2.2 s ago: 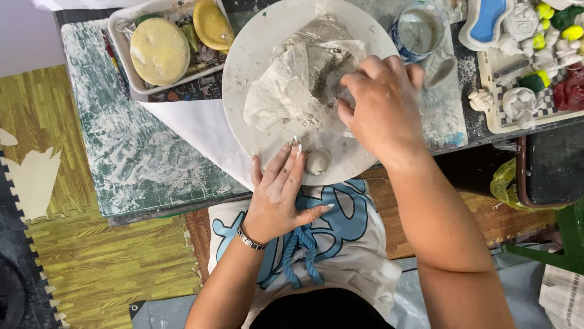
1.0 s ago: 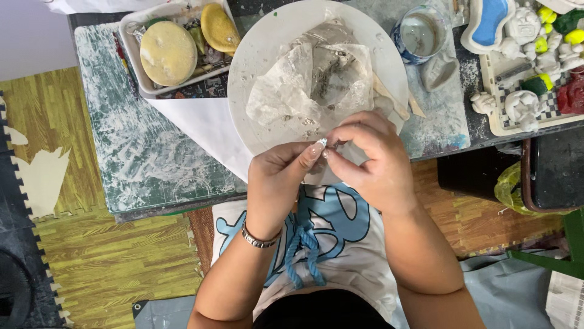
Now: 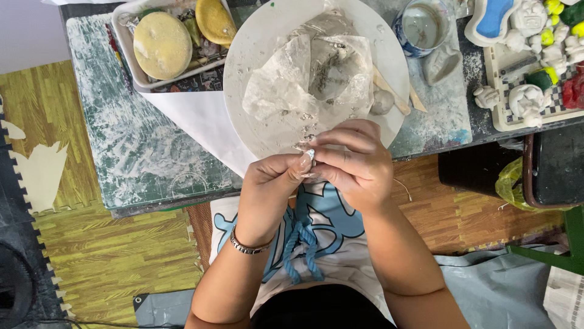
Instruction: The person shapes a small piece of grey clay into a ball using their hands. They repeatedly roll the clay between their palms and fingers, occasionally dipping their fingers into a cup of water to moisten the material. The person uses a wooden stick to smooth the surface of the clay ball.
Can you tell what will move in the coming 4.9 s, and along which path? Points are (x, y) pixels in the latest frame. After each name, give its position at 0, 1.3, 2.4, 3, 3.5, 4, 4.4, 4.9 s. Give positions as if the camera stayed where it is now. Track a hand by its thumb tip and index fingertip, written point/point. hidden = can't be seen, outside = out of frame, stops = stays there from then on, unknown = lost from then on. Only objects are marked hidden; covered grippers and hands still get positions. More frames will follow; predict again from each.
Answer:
small pinch of grey clay: (312, 162) (300, 152) (296, 147) (296, 149) (286, 150) (297, 186) hidden hidden
left hand: (304, 162)/(314, 165) (292, 151)/(296, 155) (289, 147)/(296, 150) (289, 146)/(299, 150) (275, 148)/(293, 150) (292, 190)/(304, 188) (301, 197)/(304, 193) (313, 181)/(313, 177)
right hand: (308, 172)/(313, 149) outside outside outside outside (299, 192)/(298, 176) (301, 205)/(295, 186) (324, 180)/(307, 169)

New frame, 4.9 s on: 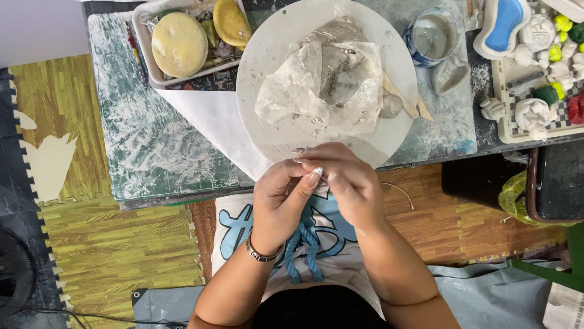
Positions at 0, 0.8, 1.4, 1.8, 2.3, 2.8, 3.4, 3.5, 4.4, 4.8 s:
small pinch of grey clay: hidden (309, 177) (312, 189) (312, 191) hidden hidden hidden hidden hidden hidden
left hand: (314, 178)/(314, 173) (302, 176)/(309, 173) (312, 196)/(310, 194) (307, 194)/(315, 191) (314, 195)/(318, 194) (315, 196)/(317, 193) (308, 193)/(311, 191) (308, 194)/(311, 191) (317, 185)/(311, 185) (314, 196)/(316, 191)
right hand: (324, 175)/(309, 164) (390, 111)/(395, 92) (309, 204)/(314, 182) (310, 200)/(314, 179) (309, 206)/(310, 180) (311, 203)/(315, 186) (310, 208)/(313, 182) (310, 204)/(316, 183) (311, 205)/(315, 176) (314, 202)/(316, 181)

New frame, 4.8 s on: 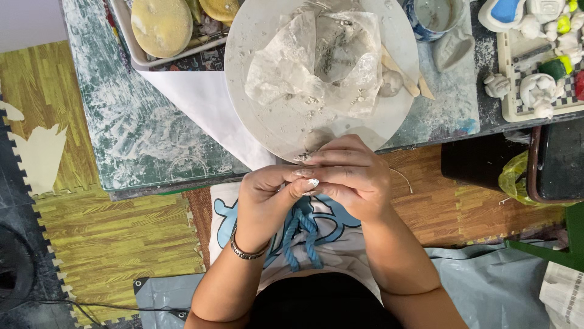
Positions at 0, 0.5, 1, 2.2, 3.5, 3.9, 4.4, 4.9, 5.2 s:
left hand: (310, 184)/(312, 178) (311, 182)/(315, 175) (313, 177)/(314, 175) (312, 186)/(318, 178) (310, 191)/(313, 184) (299, 186)/(311, 181) (299, 188)/(312, 185) (292, 183)/(308, 179) (285, 167)/(282, 150)
right hand: (309, 190)/(311, 169) (312, 192)/(318, 168) (306, 190)/(317, 168) (312, 192)/(322, 167) (308, 199)/(308, 177) (307, 187)/(310, 165) (307, 187)/(308, 165) (312, 186)/(319, 168) (329, 167)/(335, 152)

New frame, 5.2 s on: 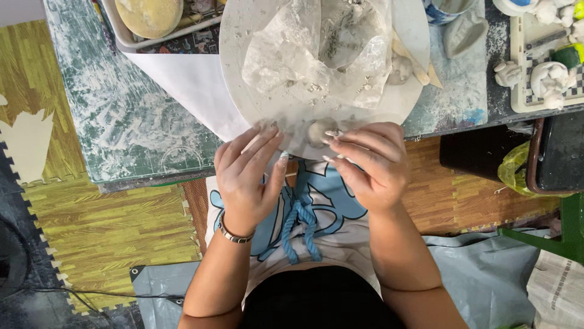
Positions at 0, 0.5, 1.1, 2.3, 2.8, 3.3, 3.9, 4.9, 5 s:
grey clay ball: (321, 133) (341, 130) (353, 123) (352, 124) (347, 125) stops
left hand: (282, 158)/(279, 139) (313, 175)/(307, 147) (320, 178)/(318, 152) (317, 177)/(318, 153) (315, 171)/(312, 145) (344, 144)/(343, 113) (345, 151)/(342, 114) (334, 170)/(322, 110) (334, 169)/(322, 110)
right hand: (329, 158)/(336, 142) (346, 151)/(350, 137) (340, 141)/(344, 126) (338, 141)/(340, 131) (360, 142)/(375, 115) (368, 142)/(367, 115) (371, 144)/(362, 118) (331, 140)/(351, 104) (333, 140)/(352, 105)

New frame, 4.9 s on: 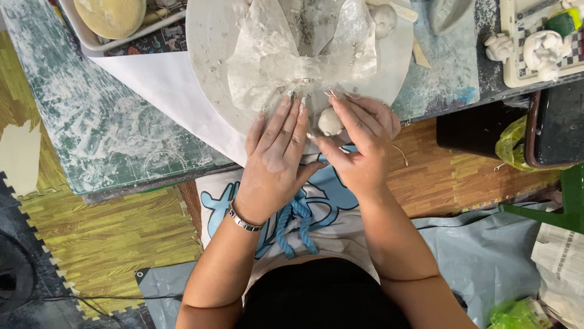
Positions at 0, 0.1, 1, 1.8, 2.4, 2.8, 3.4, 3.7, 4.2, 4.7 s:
round white turntable: (299, 46) (299, 46) (299, 46) (299, 46) (299, 46) (299, 46) (299, 46) (308, 39) stops
plastic bag of clay: (302, 46) (302, 46) (302, 46) (302, 46) (302, 46) (302, 46) (302, 46) (302, 46) (304, 22) (302, 25)
left hand: (321, 166)/(302, 106) (321, 165)/(302, 106) (322, 161)/(302, 105) (322, 157)/(300, 102) (319, 157)/(295, 102) (319, 158)/(294, 102) (319, 160)/(300, 109) (313, 158)/(291, 116) (314, 168)/(278, 113) (316, 178)/(291, 112)
right hand: (315, 136)/(332, 97) (317, 136)/(332, 98) (318, 136)/(334, 96) (328, 129)/(334, 100) (311, 132)/(332, 96) (317, 137)/(333, 98) (349, 123)/(348, 104) (363, 108)/(364, 92) (331, 42)/(343, 27) (327, 47)/(331, 28)

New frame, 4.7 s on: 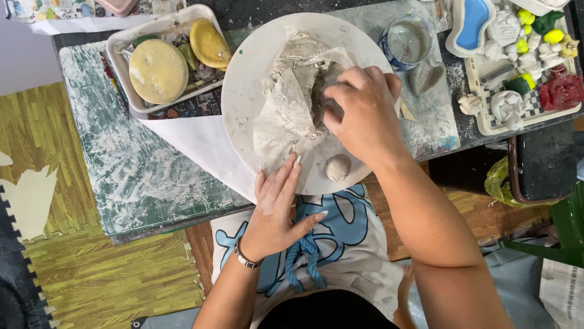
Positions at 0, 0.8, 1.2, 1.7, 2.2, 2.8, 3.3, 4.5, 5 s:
small pinch of grey clay: hidden (306, 139) (301, 138) (296, 149) (300, 153) (296, 153) (293, 152) (300, 156) (290, 159)
left hand: (321, 219)/(298, 163) (298, 136)/(307, 137) (290, 138)/(297, 138) (293, 145)/(300, 147) (294, 152)/(297, 154) (293, 161)/(294, 159) (279, 155)/(298, 156) (288, 156)/(303, 163) (282, 157)/(302, 159)
right hand: (325, 111)/(328, 97) (313, 147)/(313, 135) (315, 149)/(314, 133) (302, 159)/(301, 131) (303, 166)/(300, 144) (296, 175)/(291, 157) (310, 156)/(310, 142) (303, 166)/(305, 152) (306, 167)/(304, 149)

